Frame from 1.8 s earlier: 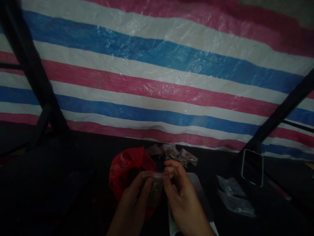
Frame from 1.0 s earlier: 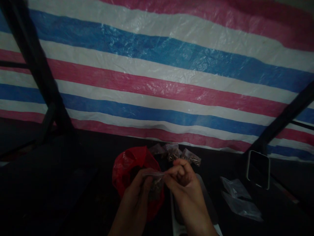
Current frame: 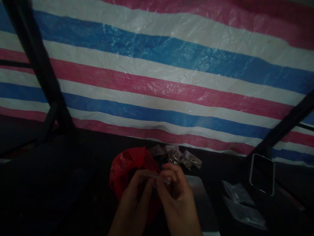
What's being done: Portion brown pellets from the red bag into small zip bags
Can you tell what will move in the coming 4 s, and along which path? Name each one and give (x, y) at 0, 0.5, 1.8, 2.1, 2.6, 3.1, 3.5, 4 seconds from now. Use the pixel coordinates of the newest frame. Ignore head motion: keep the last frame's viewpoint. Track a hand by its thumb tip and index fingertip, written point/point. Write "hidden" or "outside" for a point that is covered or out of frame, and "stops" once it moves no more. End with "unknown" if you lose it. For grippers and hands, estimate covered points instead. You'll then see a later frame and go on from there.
red plastic bag: (132, 173) (132, 173) (132, 173) (132, 173) (132, 173) (135, 176) (134, 177) (132, 180)
small clear zip bag: (157, 186) (175, 185) (163, 159) stops
small clear zip bag: hidden hidden (207, 171) (154, 196) (96, 188) (102, 178) (106, 172) (103, 179)
left hand: (154, 177)/(157, 178) (168, 178)/(169, 183) (166, 198)/(165, 177) (151, 199)/(154, 176) (107, 169)/(101, 172) unknown
right hand: (156, 175)/(161, 168) (168, 177)/(172, 172) (209, 167)/(207, 168) (149, 197)/(148, 191) (153, 173)/(148, 175) (150, 181)/(139, 171) (155, 178)/(146, 168) (150, 192)/(135, 180)

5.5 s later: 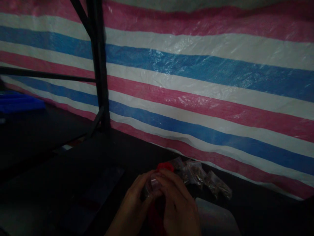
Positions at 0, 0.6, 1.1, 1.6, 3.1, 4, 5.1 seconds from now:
red plastic bag: (159, 203) (158, 189) (163, 191) (160, 191) (157, 188) (161, 191) (167, 192)
small clear zip bag: (148, 188) (143, 190) (143, 188) hidden (137, 195) (142, 201) (144, 185)
small clear scoop cup: (156, 182) hidden hidden hidden (167, 194) (169, 193) hidden
left hand: (157, 187)/(157, 174) (156, 191)/(149, 182) (160, 187)/(154, 180) unknown
right hand: (170, 188)/(153, 176) (174, 202)/(159, 191) (184, 212)/(166, 193) (176, 213)/(163, 191) (179, 207)/(160, 190) (170, 196)/(165, 183) (180, 206)/(167, 186)

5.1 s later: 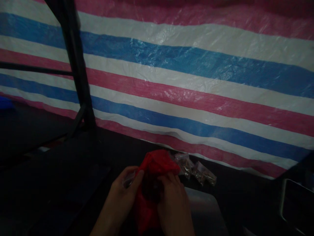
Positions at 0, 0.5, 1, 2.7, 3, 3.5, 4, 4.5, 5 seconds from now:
small clear zip bag: (129, 181) (125, 180) (130, 186) (133, 182) (138, 184) (135, 182) (143, 178) (152, 174) (123, 175)
small clear scoop cup: hidden hidden (150, 175) hidden (149, 179) (147, 177) (151, 179) (153, 180) (154, 181)
left hand: (147, 168)/(142, 170) (141, 168)/(139, 168) (143, 179)/(140, 175) (146, 178)/(142, 176) (146, 179)/(146, 176) (145, 180)/(143, 174) unknown
right hand: (167, 197)/(155, 179) (159, 199)/(146, 184) (153, 184)/(145, 170) unknown

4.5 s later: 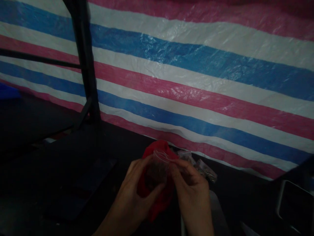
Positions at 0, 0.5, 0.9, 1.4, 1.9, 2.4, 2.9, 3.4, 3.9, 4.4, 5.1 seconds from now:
red plastic bag: (157, 180) (155, 177) (158, 179) (156, 180) (153, 179) (158, 180) (159, 166) stops
small clear zip bag: (159, 167) (129, 167) (138, 171) (131, 169) (132, 170) (140, 173) (140, 180) (133, 177) (138, 181) (163, 187) (163, 184)
small clear scoop cup: (157, 174) (158, 175) hidden hidden hidden (161, 167) (149, 175) (160, 171) hidden hidden hidden
left hand: (159, 179)/(155, 157) (142, 168)/(133, 167) (150, 183)/(144, 169) (149, 176)/(141, 166) (148, 176)/(142, 167) (154, 173)/(150, 161) (150, 178)/(150, 173) (146, 171)/(139, 169) (139, 179)/(139, 164) (156, 188)/(156, 169) (157, 171)/(154, 175)
right hand: (168, 164)/(166, 164) (158, 175)/(155, 167) (171, 187)/(158, 173) (165, 189)/(156, 175) (163, 189)/(153, 176) (163, 170)/(160, 161) (155, 181)/(139, 168) (160, 173)/(156, 166) (148, 182)/(145, 184) (172, 176)/(177, 163) (173, 169)/(175, 163)

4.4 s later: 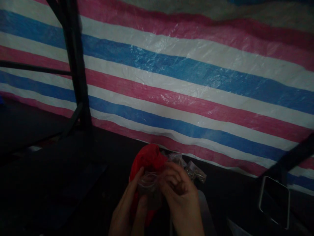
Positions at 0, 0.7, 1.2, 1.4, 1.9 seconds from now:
left hand: (143, 191)/(144, 172) (144, 174)/(142, 179) (140, 173)/(141, 177) (141, 172)/(142, 176) (146, 174)/(146, 177)
right hand: (157, 178)/(163, 166) (159, 171)/(162, 165) stops

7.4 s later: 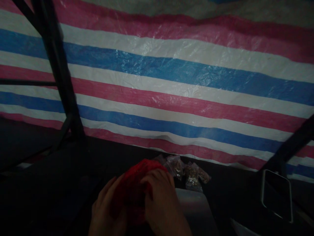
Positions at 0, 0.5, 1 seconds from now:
red plastic bag: (136, 189) (131, 194) (127, 196)
left hand: (125, 194)/(122, 178) (118, 188)/(114, 178) (111, 189)/(108, 178)
right hand: (151, 193)/(137, 186) (142, 198)/(131, 187) (137, 201)/(134, 191)

